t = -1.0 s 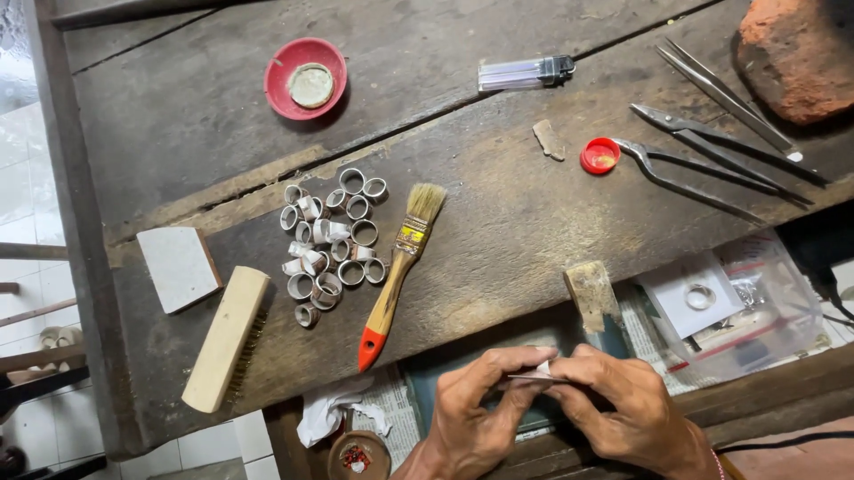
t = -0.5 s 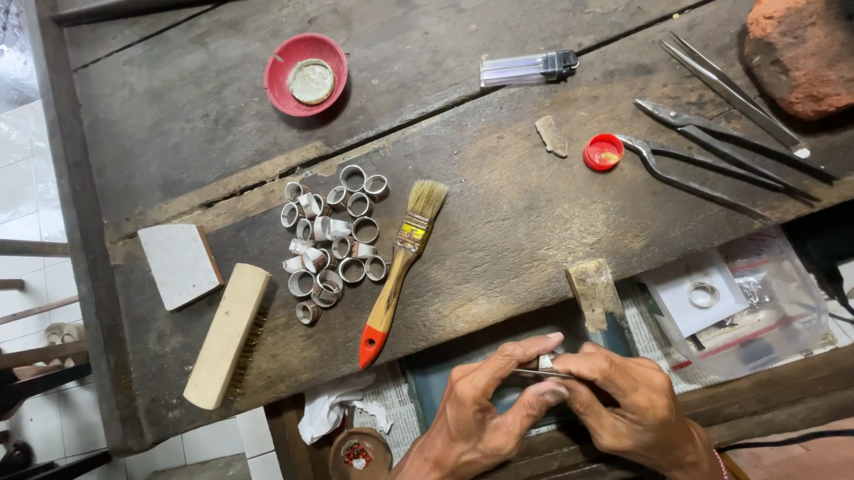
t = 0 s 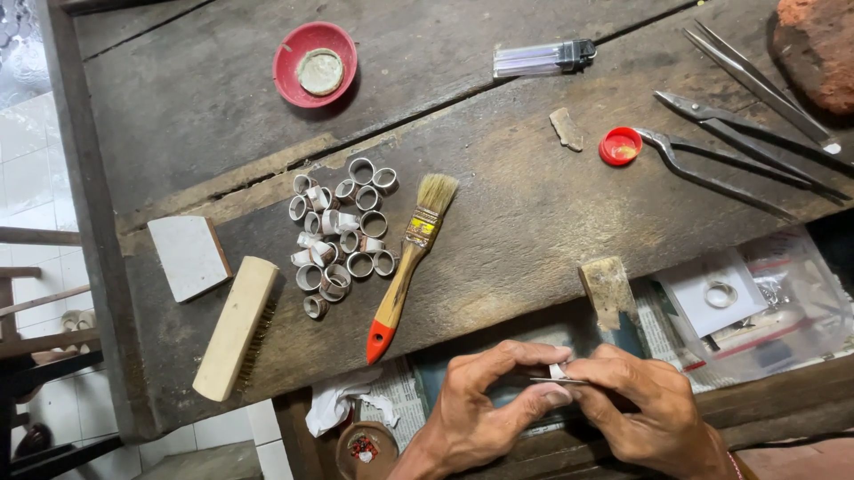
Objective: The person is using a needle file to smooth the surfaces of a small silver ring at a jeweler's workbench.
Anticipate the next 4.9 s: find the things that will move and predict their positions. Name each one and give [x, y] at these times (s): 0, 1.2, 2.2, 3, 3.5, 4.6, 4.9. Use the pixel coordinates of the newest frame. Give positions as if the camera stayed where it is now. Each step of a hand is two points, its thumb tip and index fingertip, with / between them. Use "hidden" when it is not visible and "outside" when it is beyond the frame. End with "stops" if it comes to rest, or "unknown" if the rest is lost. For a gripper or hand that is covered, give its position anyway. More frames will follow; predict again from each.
small silver ring: [556, 372] [573, 376] [552, 380] [540, 352] [508, 341] stops
metal needle file: [563, 381] [559, 362] [539, 371] [558, 365] [545, 339] stops
left hand: [564, 397]/[561, 358] [580, 416]/[586, 384] [557, 399]/[546, 383] [553, 377]/[544, 366] [523, 361]/[485, 340] [519, 362]/[500, 329] [518, 362]/[500, 329]
right hand: [571, 390]/[567, 369] [568, 393]/[567, 353] [561, 378]/[561, 352] [561, 380]/[571, 352] [557, 355]/[549, 334] stops

